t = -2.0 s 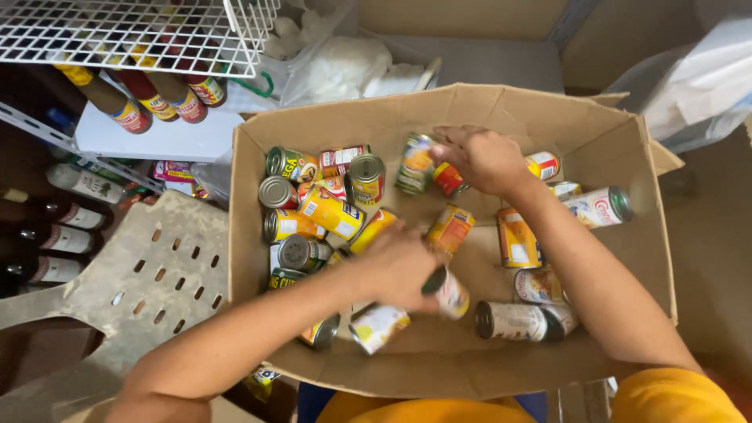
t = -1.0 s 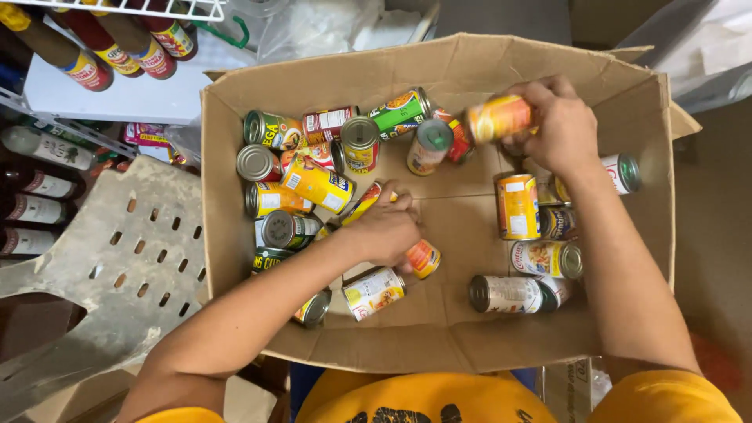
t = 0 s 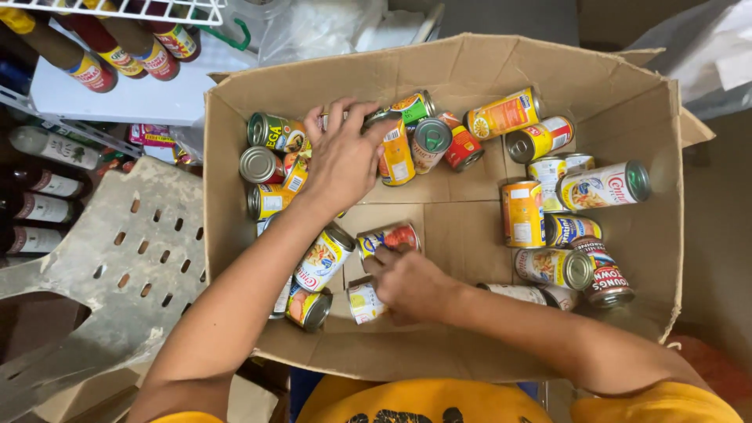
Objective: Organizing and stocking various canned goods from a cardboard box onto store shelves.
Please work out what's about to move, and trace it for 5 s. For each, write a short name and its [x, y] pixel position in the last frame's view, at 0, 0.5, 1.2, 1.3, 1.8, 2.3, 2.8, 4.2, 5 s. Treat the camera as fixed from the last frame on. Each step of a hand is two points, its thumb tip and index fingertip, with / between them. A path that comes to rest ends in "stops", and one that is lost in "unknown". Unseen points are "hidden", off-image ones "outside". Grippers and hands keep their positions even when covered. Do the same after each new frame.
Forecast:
white Century Tuna can: [430, 143] [430, 143] [423, 132] [423, 134] [431, 126] [431, 129] [412, 130] outside outside
white Century Tuna can: [369, 300] [465, 111] [456, 107] stops
yellow-orange can: [394, 152] [395, 151] [384, 140] [386, 141] [390, 148] [401, 155] [412, 163] stops
left hand: [374, 151]/[395, 122] [389, 165]/[407, 150] [384, 176]/[401, 148] [386, 175]/[401, 147] [402, 170]/[400, 137] [420, 155]/[423, 143] [414, 146]/[417, 128] outside outside
right hand: [396, 312]/[389, 280] [471, 131]/[489, 114] [412, 160]/[435, 111] [413, 160]/[436, 113] [428, 153]/[448, 108] [454, 114]/[439, 99] [434, 139]/[431, 98] outside outside

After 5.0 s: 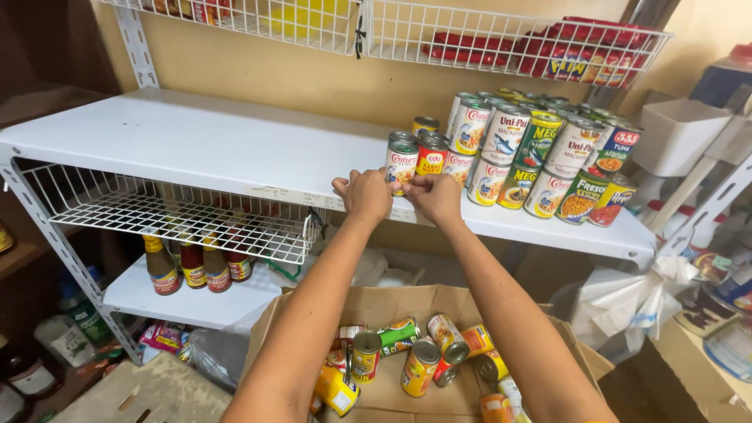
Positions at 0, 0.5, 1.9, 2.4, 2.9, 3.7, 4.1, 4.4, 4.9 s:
white Century Tuna can: [401, 166] [401, 166] [388, 141] stops
white Century Tuna can: [447, 336] [447, 336] [447, 336] [447, 336] [437, 333] [432, 331] [413, 323] [412, 317] [429, 256]
left hand: [397, 184]/[387, 183] [396, 187]/[383, 188] [390, 194]/[387, 166] [389, 351]/[395, 336] [401, 363]/[402, 344] [409, 356]/[408, 334] [404, 337]/[400, 338] [413, 337]/[404, 330] [427, 279]/[416, 258]
right hand: [403, 188]/[414, 185] [402, 186]/[414, 198] [408, 215]/[406, 204] [438, 351]/[423, 326] [456, 343]/[452, 326] [437, 322]/[441, 318] [425, 322]/[417, 323] [418, 329]/[410, 319] [432, 269]/[427, 248]

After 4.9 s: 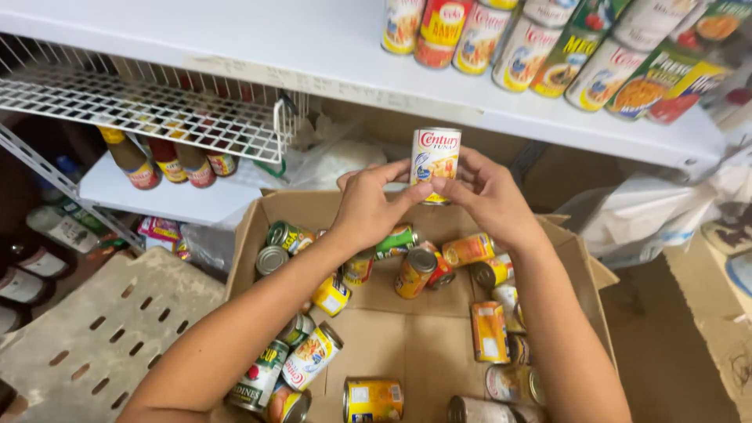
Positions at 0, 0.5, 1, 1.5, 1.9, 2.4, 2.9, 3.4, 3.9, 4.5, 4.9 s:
white Century Tuna can: [435, 163] outside outside outside outside stops
left hand: [429, 192]/[418, 165] [443, 19]/outside [436, 10]/outside [422, 14]/outside [432, 29]/outside [427, 32]/outside [423, 29]/[417, 22] [429, 29]/[422, 28] [427, 56]/[432, 41] [346, 278]/[354, 242] [348, 291]/[340, 256]
right hand: [437, 180]/[433, 152] [452, 20]/outside outside [451, 17]/outside [446, 36]/outside [434, 51]/[438, 16] [428, 53]/[432, 31] [429, 50]/[431, 30] [454, 78]/[454, 43] [396, 283]/[384, 255] [364, 287]/[354, 232]

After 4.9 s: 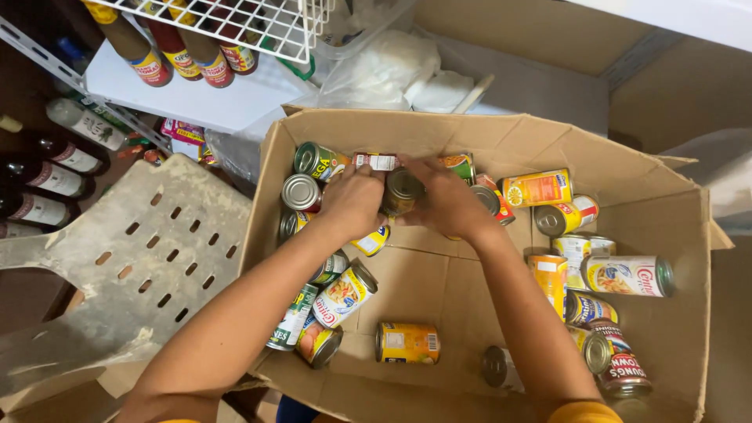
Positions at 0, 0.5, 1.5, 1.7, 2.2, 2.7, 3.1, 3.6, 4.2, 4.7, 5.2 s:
red and yellow Mega sardines can: [402, 192] [412, 195] [414, 181] [418, 177] [540, 45] outside outside outside outside outside outside
left hand: [383, 223]/[377, 181] [387, 204]/[386, 171] [410, 189]/[421, 178] [417, 192]/[427, 175] [514, 88]/[524, 50] outside outside outside outside outside outside
right hand: [404, 224]/[399, 156] [408, 214]/[414, 173] [426, 198]/[424, 163] [432, 192]/[431, 160] [537, 82]/[539, 28] outside outside outside outside outside outside

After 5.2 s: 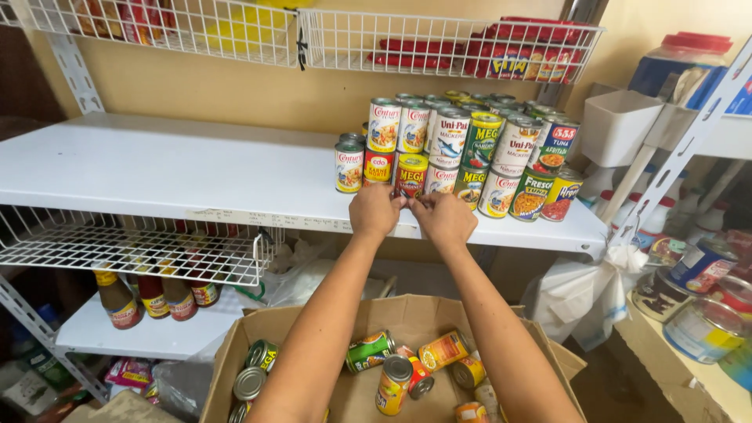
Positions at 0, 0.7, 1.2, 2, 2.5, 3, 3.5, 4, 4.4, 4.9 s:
green Fresca tuna can: [370, 351] [370, 351] [370, 351] [372, 339] [369, 347] [365, 367] [366, 335] [370, 346] [364, 350] [369, 353]
left hand: [405, 200]/[392, 194] [405, 193]/[391, 187] [396, 253]/[398, 232] [357, 371]/[360, 346] [366, 355]/[357, 361] [364, 355]/[379, 364] [359, 352]/[374, 338] [362, 349]/[373, 342] [359, 356]/[368, 350] [368, 370]/[370, 348]
right hand: [409, 202]/[422, 202] [411, 195]/[424, 202] [430, 237]/[430, 234] [389, 341]/[395, 332] [374, 357]/[390, 330] [375, 383]/[368, 351] [389, 352]/[384, 343] [377, 351]/[382, 337] [384, 362]/[377, 337] [378, 364]/[373, 345]

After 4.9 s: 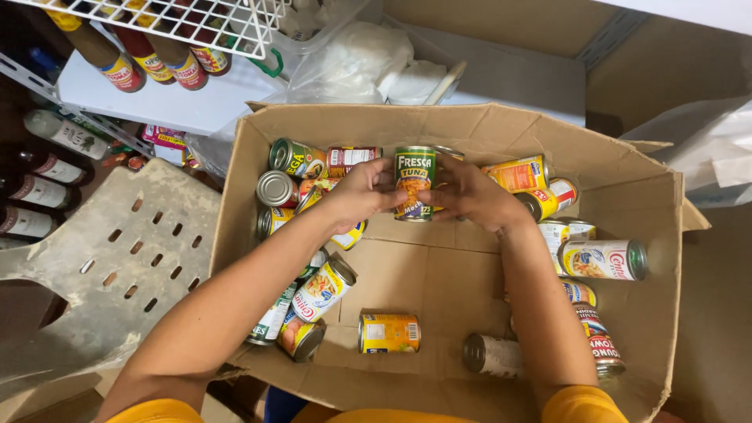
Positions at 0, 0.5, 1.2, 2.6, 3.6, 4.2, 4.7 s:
green Fresca tuna can: [414, 183] [449, 153] outside outside outside outside outside
left hand: [405, 198]/[411, 169] [440, 168]/[447, 131] outside outside outside outside [461, 91]/[491, 55]
right hand: [422, 196]/[417, 167] [450, 169]/[443, 124] outside outside outside outside [537, 115]/[538, 69]

